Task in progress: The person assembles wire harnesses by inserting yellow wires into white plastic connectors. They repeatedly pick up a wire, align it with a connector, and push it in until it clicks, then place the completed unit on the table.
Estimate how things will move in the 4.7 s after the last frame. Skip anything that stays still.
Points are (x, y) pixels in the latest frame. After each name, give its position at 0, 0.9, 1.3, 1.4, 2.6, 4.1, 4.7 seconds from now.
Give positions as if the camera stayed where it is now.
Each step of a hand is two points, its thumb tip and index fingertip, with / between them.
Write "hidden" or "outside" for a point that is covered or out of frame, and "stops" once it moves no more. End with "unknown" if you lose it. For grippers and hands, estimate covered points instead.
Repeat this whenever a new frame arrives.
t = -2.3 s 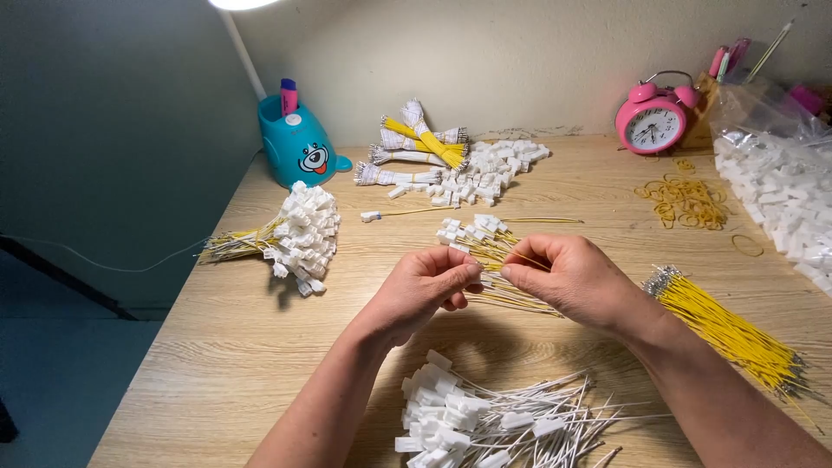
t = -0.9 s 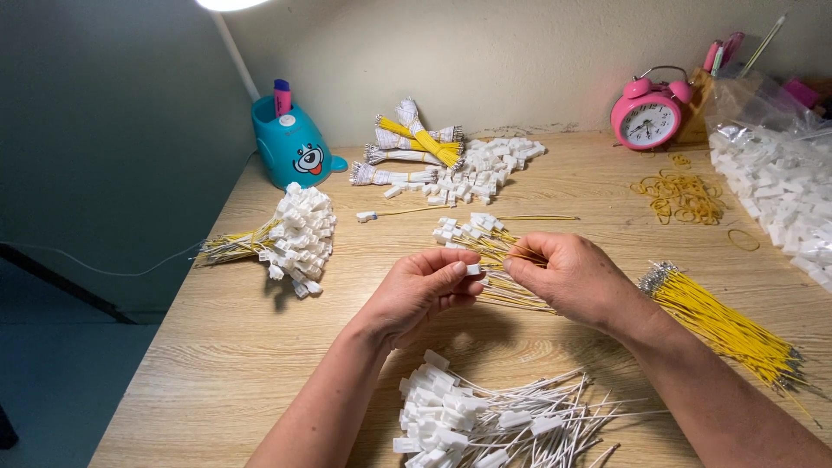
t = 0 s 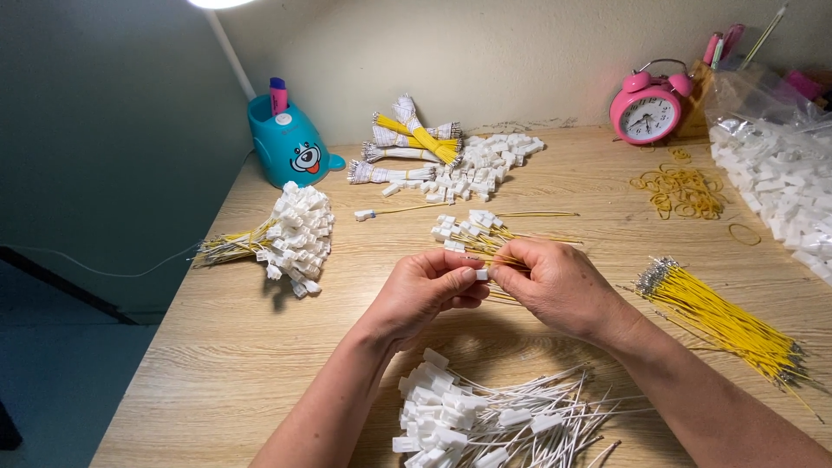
white connector with white wire: (435, 359) (435, 359) (439, 361) (441, 362) (462, 264) (480, 269) (466, 260)
few yellow wires: (510, 261) (529, 202) (513, 217) (514, 218) (502, 263) (519, 254) (525, 249)
left hand: (474, 272)/(479, 263) (413, 323)/(442, 331) (440, 365)/(447, 356) (439, 365)/(448, 356) (465, 254)/(464, 255) (474, 263)/(480, 258) (458, 254)/(465, 249)
right hand: (497, 274)/(499, 277) (524, 218)/(519, 226) (514, 221)/(515, 244) (515, 223)/(513, 246) (496, 269)/(492, 275) (503, 269)/(503, 269) (510, 266)/(511, 269)

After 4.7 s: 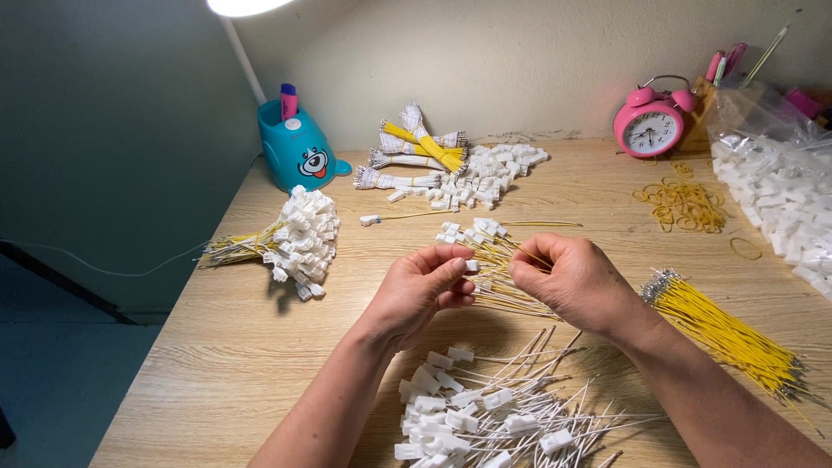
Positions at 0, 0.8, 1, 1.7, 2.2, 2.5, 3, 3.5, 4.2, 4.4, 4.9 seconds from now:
white connector with white wire: (460, 354) (460, 354) (460, 354) (460, 354) (460, 354) (460, 354) (460, 354) (462, 357) (469, 280) (472, 279) (479, 282)
few yellow wires: (530, 257) (530, 257) (531, 258) (524, 261) (518, 264) (514, 265) (540, 220) (513, 254) (507, 279) stops
left hand: (463, 261)/(470, 256) (467, 261)/(474, 256) (468, 260)/(475, 257) (473, 265)/(479, 258) (475, 266)/(479, 260) (477, 269)/(482, 263) (459, 267)/(460, 255) (469, 368)/(469, 352) (464, 276)/(472, 273) (465, 274)/(472, 271) (472, 279)/(479, 273)
right hand: (515, 274)/(516, 276) (514, 271)/(512, 271) (515, 270)/(513, 270) (510, 273)/(507, 276) (501, 277)/(501, 280) (499, 280)/(499, 284) (530, 229)/(519, 233) (513, 257)/(508, 263) (502, 284)/(504, 287) stops

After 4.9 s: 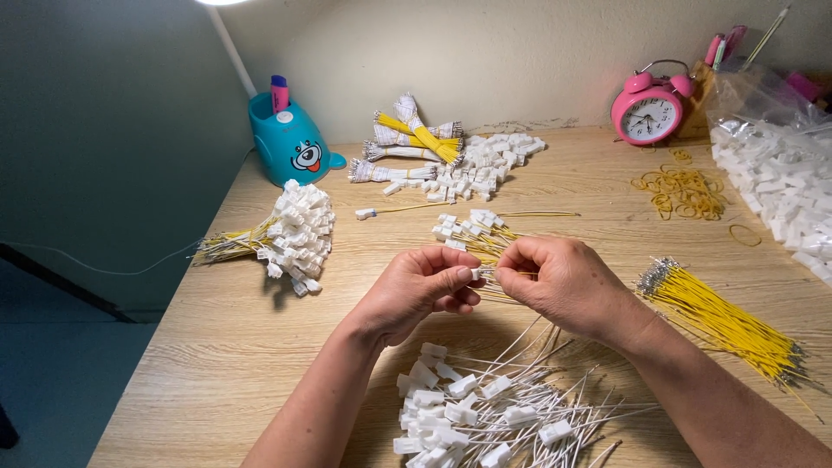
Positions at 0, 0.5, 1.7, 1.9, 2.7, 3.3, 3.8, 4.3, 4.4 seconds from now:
white connector with white wire: (476, 274) (483, 277) (462, 256) (460, 251) (450, 261) hidden hidden hidden hidden
small bunch of yellow wires: hidden hidden hidden hidden (689, 303) (679, 334) (723, 326) (607, 301) (592, 302)
left hand: (469, 272)/(475, 265) (478, 274)/(482, 267) (466, 262)/(466, 251) (460, 256)/(461, 249) (456, 268)/(461, 251) (453, 266)/(460, 254) (452, 257)/(463, 241) (484, 244)/(497, 228) (464, 229)/(483, 219)
right hand: (500, 276)/(506, 281) (495, 281)/(500, 286) (486, 327)/(485, 327) (511, 358)/(516, 354) (679, 332)/(690, 325) (679, 342)/(694, 353) (712, 317)/(711, 331) (603, 310)/(577, 305) (580, 311)/(562, 311)

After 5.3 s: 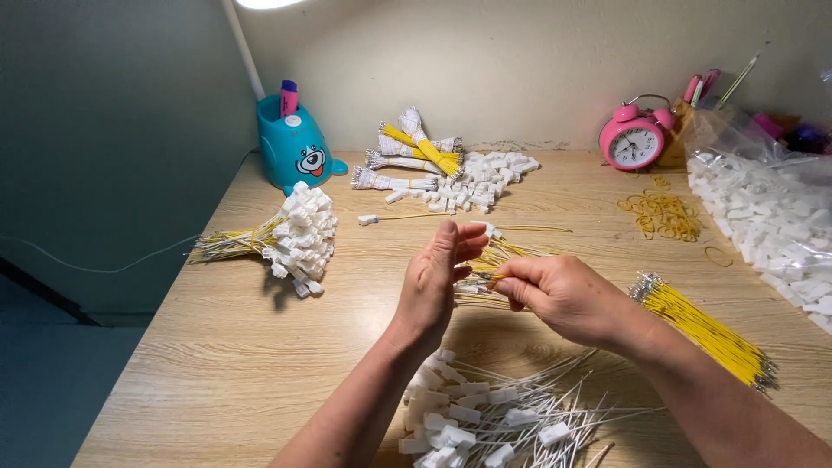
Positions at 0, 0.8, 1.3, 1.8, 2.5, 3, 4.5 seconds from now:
white connector with white wire: hidden hidden hidden hidden hidden (447, 354) (441, 331)
small bunch of yellow wires: (501, 278) (603, 308) (602, 288) (585, 243) (517, 282) (538, 261) (576, 336)
left hand: (447, 223)/(484, 225) (498, 279)/(503, 275) (503, 284)/(507, 272) (540, 310)/(537, 288) (491, 292)/(484, 267) (442, 354)/(447, 345) (439, 325)/(447, 331)
right hand: (503, 282)/(500, 301) (590, 333)/(612, 332) (595, 291)/(593, 298) (586, 205)/(577, 231) (511, 287)/(510, 281) (527, 272)/(517, 277) (544, 320)/(552, 338)

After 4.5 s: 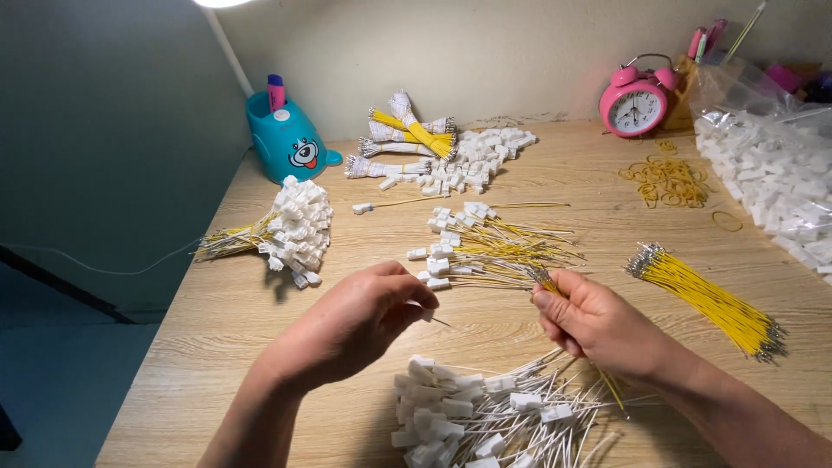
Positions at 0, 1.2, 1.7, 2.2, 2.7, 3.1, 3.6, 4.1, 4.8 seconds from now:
white connector with white wire: (426, 315) (464, 249) (469, 251) (467, 252) (466, 253) (467, 252) (467, 252) (439, 244) hidden
small bunch of yellow wires: (569, 312) (513, 233) (511, 238) (507, 242) (509, 241) (504, 241) (501, 241) (570, 171) (568, 184)
left hand: (423, 309)/(433, 314) (455, 249)/(463, 235) (459, 251)/(466, 236) (460, 249)/(463, 233) (460, 249)/(463, 233) (458, 249)/(461, 234) (460, 250)/(460, 233) (429, 240)/(432, 228) (506, 397)/(504, 365)
right hand: (536, 298)/(545, 315) (505, 248)/(502, 249) (501, 253)/(496, 255) (493, 255)/(487, 257) (491, 255)/(492, 257) (486, 251)/(486, 252) (483, 253)/(482, 254) (544, 177)/(566, 207) (536, 188)/(543, 201)

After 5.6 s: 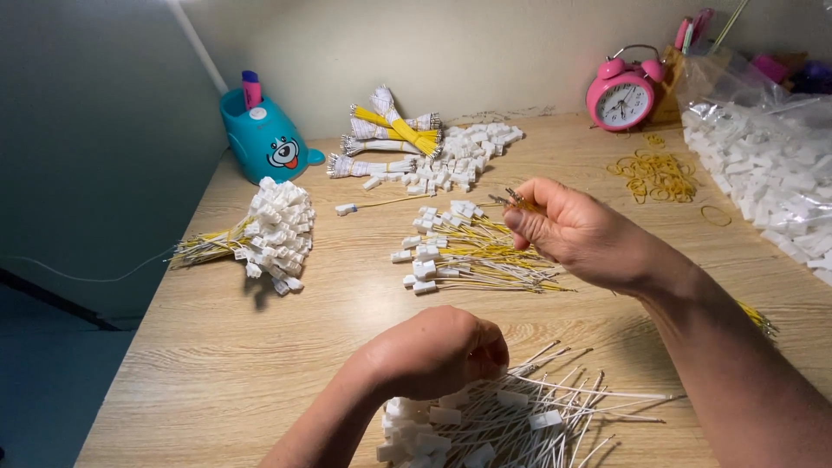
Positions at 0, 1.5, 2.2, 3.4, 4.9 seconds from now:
white connector with white wire: (491, 364) (454, 255) (445, 254) (447, 255) (457, 259)
small bunch of yellow wires: (529, 207) (503, 237) (510, 237) (505, 242) (495, 246)
left hand: (490, 370)/(496, 371) (455, 249)/(458, 255) (447, 257)/(453, 244) (442, 255)/(451, 243) (453, 259)/(458, 246)
right hand: (509, 217)/(512, 229) (477, 254)/(481, 252) (490, 255)/(484, 255) (493, 261)/(487, 269) (481, 260)/(484, 266)

